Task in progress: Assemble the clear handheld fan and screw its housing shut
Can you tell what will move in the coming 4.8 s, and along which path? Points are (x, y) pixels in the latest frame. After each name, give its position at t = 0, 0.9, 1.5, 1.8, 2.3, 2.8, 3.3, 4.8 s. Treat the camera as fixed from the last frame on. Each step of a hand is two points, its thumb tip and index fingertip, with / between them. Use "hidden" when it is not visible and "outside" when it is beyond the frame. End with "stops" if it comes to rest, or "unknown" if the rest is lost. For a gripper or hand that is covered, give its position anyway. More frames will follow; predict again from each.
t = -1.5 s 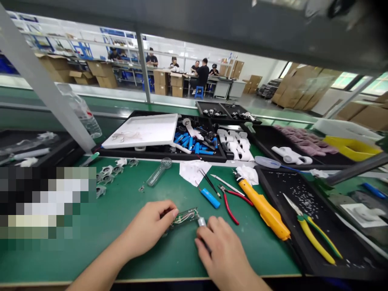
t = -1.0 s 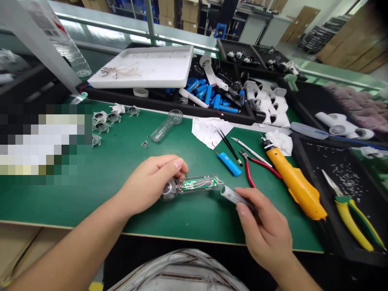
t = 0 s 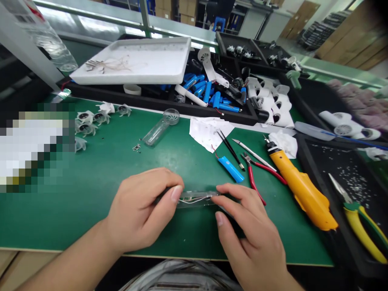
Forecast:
clear fan body with circuit board and wired battery: (191, 199) (188, 201) (191, 203) (180, 214) (56, 123) hidden (175, 100) (223, 160)
clear fan housing cover with grille: (161, 128) (161, 128) (161, 128) (161, 128) (162, 132) (162, 137) (208, 145) (227, 152)
left hand: (176, 187)/(184, 196) (158, 189)/(175, 195) (166, 193)/(180, 196) (140, 228)/(167, 198) (46, 114)/(50, 102) unknown
right hand: (226, 214)/(213, 203) (223, 233)/(214, 199) (223, 223)/(228, 197) (212, 205)/(205, 200) (124, 125)/(132, 118) (165, 133)/(164, 124) (221, 153)/(217, 141) (232, 122)/(229, 125)

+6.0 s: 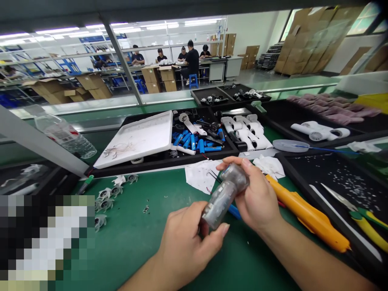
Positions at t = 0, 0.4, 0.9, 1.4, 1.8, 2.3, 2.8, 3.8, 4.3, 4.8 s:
clear fan body with circuit board and wired battery: (223, 199) (217, 207) (218, 211) (219, 213) (221, 223) (191, 218) (162, 253) (216, 268) (220, 258) (220, 260)
clear fan housing cover with grille: (225, 196) (219, 205) (220, 210) (223, 213) (225, 225) (231, 213) (189, 184) (184, 192) stops
left hand: (221, 224)/(211, 226) (219, 213)/(218, 222) (213, 209)/(219, 230) (214, 223)/(231, 234) (210, 218)/(224, 213) (180, 199)/(179, 187) (152, 280)/(154, 248) (205, 273)/(212, 271) (204, 268)/(222, 264) (205, 269)/(212, 272)
right hand: (242, 157)/(225, 163) (226, 172)/(219, 165) (220, 177)/(216, 173) (227, 182)/(219, 172) (218, 190)/(213, 183) (228, 172)/(226, 175) (202, 199)/(198, 193) (251, 265)/(242, 275) (247, 239)/(242, 241) (256, 247)/(246, 249)

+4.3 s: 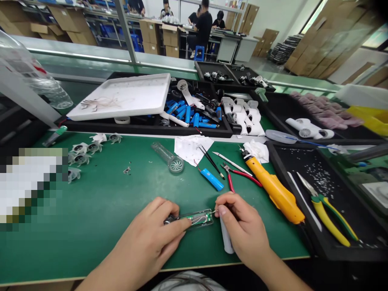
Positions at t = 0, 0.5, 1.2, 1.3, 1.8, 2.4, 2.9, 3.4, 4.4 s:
clear fan body with circuit board and wired battery: (193, 219) (192, 220) (180, 225) (182, 225) (179, 222) (174, 211) (168, 188) (184, 176) (189, 181)
black tweezers: (212, 162) (212, 162) (212, 162) (212, 162) (212, 162) (212, 162) (212, 162) (205, 147) (226, 170)
left hand: (176, 226)/(194, 224) (177, 227)/(183, 229) (168, 235)/(175, 217) (168, 236)/(175, 219) (167, 233)/(169, 205) (163, 212)/(167, 192) (177, 181)/(165, 161) (185, 151)/(190, 145) (185, 154)/(195, 151)
right hand: (221, 206)/(216, 208) (228, 213)/(219, 213) (204, 231)/(192, 224) (202, 230)/(192, 224) (203, 234)/(193, 223) (197, 228)/(189, 213) (200, 196)/(197, 203) (212, 158)/(209, 157) (209, 168)/(199, 171)

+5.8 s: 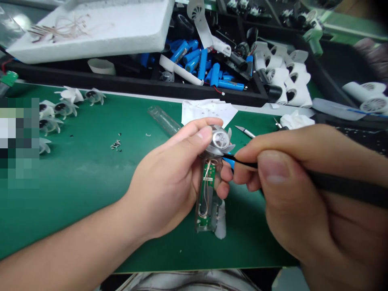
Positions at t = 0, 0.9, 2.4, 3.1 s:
clear fan body with circuit board and wired battery: (210, 178) (206, 182) (210, 179) (184, 181)
left hand: (208, 129)/(225, 126) (203, 132)/(219, 124) (204, 124)/(222, 117) (184, 94)/(204, 126)

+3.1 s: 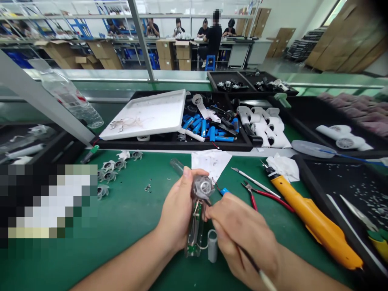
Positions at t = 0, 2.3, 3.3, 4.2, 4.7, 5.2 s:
clear fan body with circuit board and wired battery: (198, 212) (199, 218) (211, 193) (222, 209) (221, 210) (220, 206)
black tweezers: (246, 255) (246, 249) (273, 199) (308, 214) (306, 202) hidden
left hand: (196, 165)/(207, 176) (190, 172)/(204, 190) (207, 189)/(202, 158) (214, 198)/(212, 165) (214, 199)/(211, 165) (212, 196)/(210, 165)
right hand: (224, 226)/(203, 224) (220, 224)/(206, 229) (253, 187)/(229, 183) (274, 195)/(261, 206) (309, 220)/(267, 219) unknown

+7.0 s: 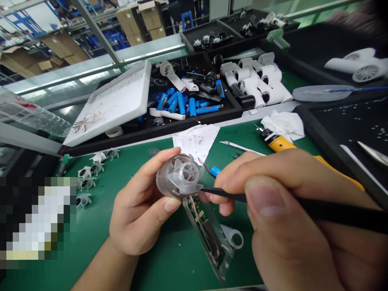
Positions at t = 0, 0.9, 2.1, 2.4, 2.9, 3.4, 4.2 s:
clear fan body with circuit board and wired battery: (195, 209) (198, 204) (203, 195) (201, 195) (196, 202) (188, 182) (186, 172)
black tweezers: hidden hidden (268, 169) (259, 169) (253, 185) (217, 196) (205, 190)
left hand: (176, 201)/(173, 153) (182, 200)/(175, 152) (186, 189)/(186, 152) (184, 186)/(186, 155) (184, 190)/(186, 159) (170, 183)/(170, 153) (168, 180)/(173, 154)

